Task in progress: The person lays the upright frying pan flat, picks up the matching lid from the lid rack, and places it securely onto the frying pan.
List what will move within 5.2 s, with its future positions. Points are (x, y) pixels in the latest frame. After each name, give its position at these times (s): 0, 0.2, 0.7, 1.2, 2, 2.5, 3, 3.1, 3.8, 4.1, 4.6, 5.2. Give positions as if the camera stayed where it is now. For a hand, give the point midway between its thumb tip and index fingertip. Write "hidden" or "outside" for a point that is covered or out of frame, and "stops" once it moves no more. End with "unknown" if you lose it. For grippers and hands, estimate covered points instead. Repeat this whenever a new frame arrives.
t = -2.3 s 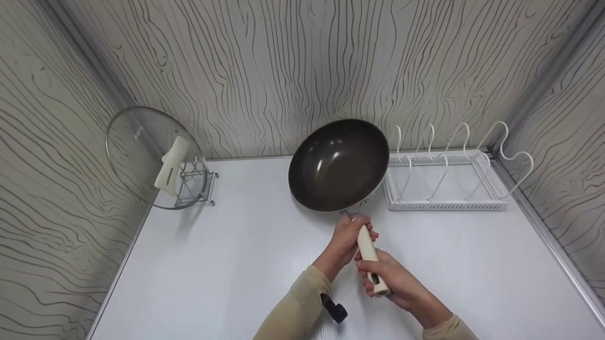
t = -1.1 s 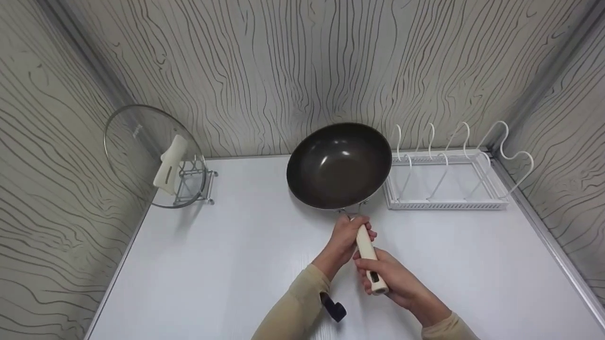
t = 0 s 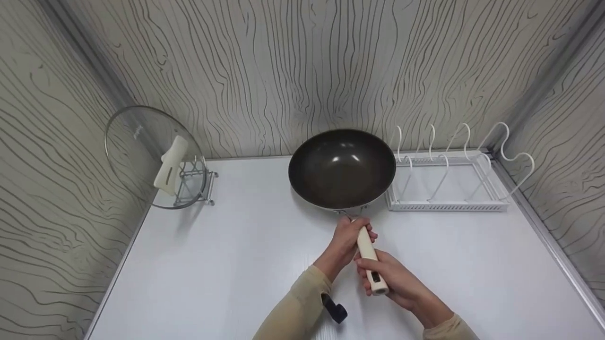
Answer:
left hand: (375, 230) (376, 231) (375, 231) (374, 231) (373, 232) (373, 234) (373, 233) (373, 234) (372, 235) (372, 234) (373, 235) (356, 240)

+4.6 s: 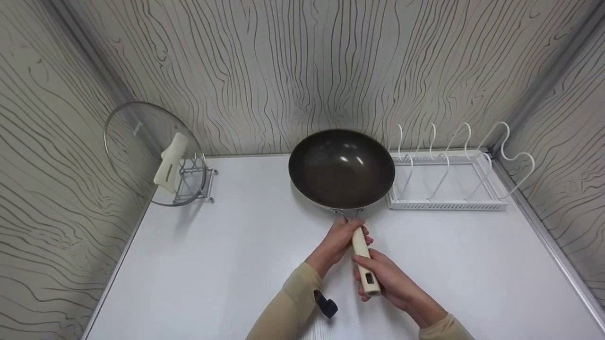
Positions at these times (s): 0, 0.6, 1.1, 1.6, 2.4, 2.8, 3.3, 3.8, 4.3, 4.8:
left hand: (373, 233) (355, 238) (312, 227) (262, 199) (215, 177) (203, 173) (192, 170) (185, 167) (181, 163) (178, 165)
right hand: (361, 262) (368, 262) (377, 262) (386, 258) (402, 250) (413, 246) (418, 240) stops

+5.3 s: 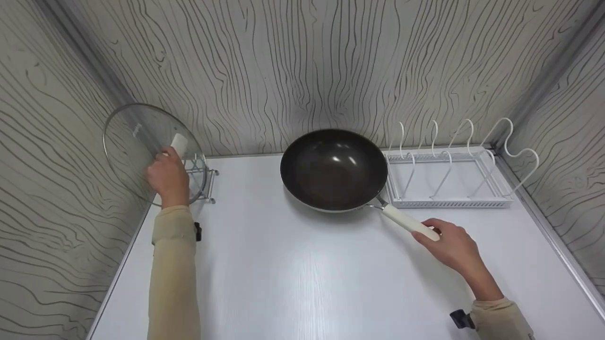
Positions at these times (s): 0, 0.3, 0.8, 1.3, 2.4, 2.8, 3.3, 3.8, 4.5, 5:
glass lid with cream handle: (155, 155) (156, 155) (156, 155) (150, 152) (134, 135) (133, 133) (148, 131) (171, 132) (205, 137) (225, 140)
left hand: (177, 166) (178, 166) (177, 166) (174, 166) (162, 154) (162, 152) (173, 153) (192, 153) (222, 155) (237, 154)

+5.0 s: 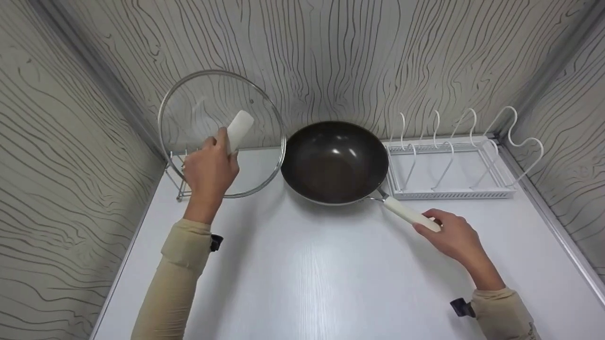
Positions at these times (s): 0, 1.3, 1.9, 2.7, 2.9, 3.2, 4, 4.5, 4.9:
glass lid with cream handle: (222, 134) (240, 144) (240, 148) (244, 154) (243, 155) (245, 156) (251, 160) (256, 160) (260, 160)
left hand: (236, 148) (253, 152) (252, 153) (254, 158) (254, 159) (255, 161) (259, 164) (264, 165) (268, 167)

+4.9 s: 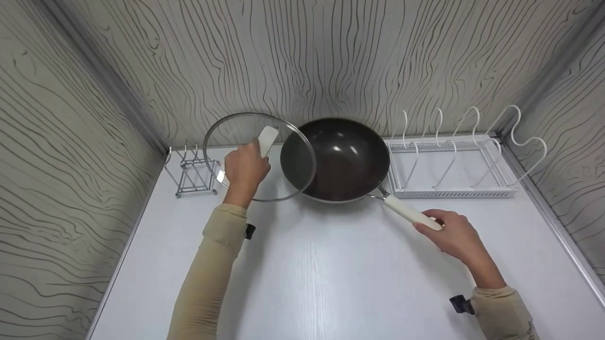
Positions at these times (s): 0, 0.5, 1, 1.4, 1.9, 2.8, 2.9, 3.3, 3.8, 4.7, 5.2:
glass lid with cream handle: (260, 157) (264, 158) (268, 158) (272, 158) (274, 158) (280, 158) (281, 158) (284, 159) (287, 158) (293, 158) (295, 159)
left hand: (268, 164) (272, 166) (276, 166) (282, 167) (281, 167) (286, 164) (286, 164) (290, 165) (293, 160) (299, 158) (300, 159)

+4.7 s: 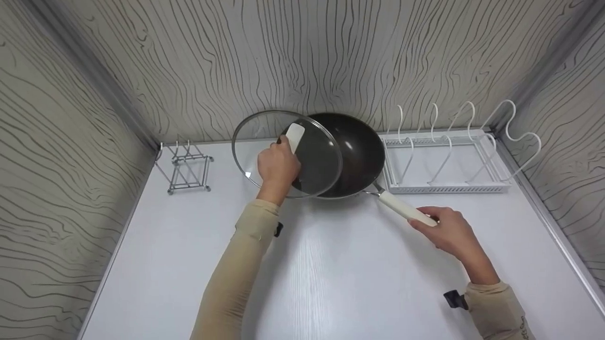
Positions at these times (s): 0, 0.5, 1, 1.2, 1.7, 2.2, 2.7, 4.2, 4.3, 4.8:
glass lid with cream handle: (287, 154) (289, 155) (293, 155) (294, 155) (294, 155) (296, 155) (298, 155) (307, 153) (309, 153) (312, 154)
left hand: (294, 154) (295, 155) (299, 157) (299, 157) (301, 157) (301, 156) (305, 155) (313, 153) stops

